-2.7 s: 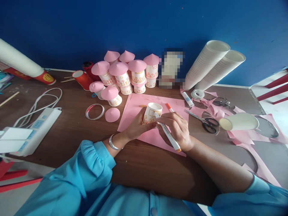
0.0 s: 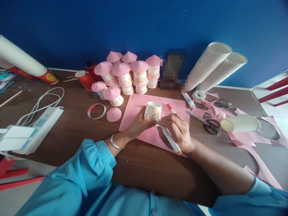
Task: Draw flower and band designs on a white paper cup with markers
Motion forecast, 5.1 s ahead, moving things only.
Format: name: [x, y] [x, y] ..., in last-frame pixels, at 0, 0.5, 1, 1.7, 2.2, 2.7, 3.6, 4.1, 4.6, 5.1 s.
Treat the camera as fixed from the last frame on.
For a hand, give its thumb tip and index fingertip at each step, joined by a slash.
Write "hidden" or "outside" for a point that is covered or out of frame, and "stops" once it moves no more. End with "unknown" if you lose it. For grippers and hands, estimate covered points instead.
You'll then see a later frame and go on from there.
left hand: [160, 120]/[154, 111] [161, 124]/[156, 113] [163, 125]/[155, 113] [161, 121]/[154, 111] [162, 125]/[156, 113] stops

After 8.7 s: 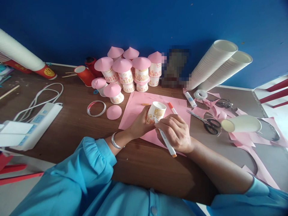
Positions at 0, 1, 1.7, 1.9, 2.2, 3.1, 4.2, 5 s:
white marker with orange-brown end: [165, 139] [169, 134] [166, 138] [166, 138] [166, 137] [171, 133] [168, 134] [171, 132]
right hand: [158, 126]/[154, 127] [161, 122]/[157, 120] [159, 126]/[154, 126] [159, 125]/[155, 126] [160, 125]/[155, 124] [164, 120]/[158, 117] [161, 122]/[158, 123] [164, 120]/[160, 119]

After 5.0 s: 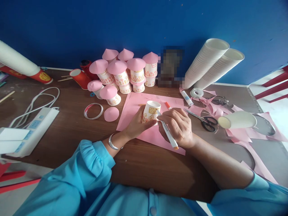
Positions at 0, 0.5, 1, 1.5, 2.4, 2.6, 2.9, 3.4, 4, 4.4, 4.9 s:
right hand: [161, 120]/[156, 119] [158, 124]/[154, 125] [159, 121]/[155, 121] [161, 119]/[157, 120] [157, 122]/[155, 125] [157, 122]/[155, 124] [159, 121]/[156, 122] [162, 119]/[158, 119] [159, 123]/[155, 124] [159, 122]/[155, 123] [162, 120]/[157, 119]

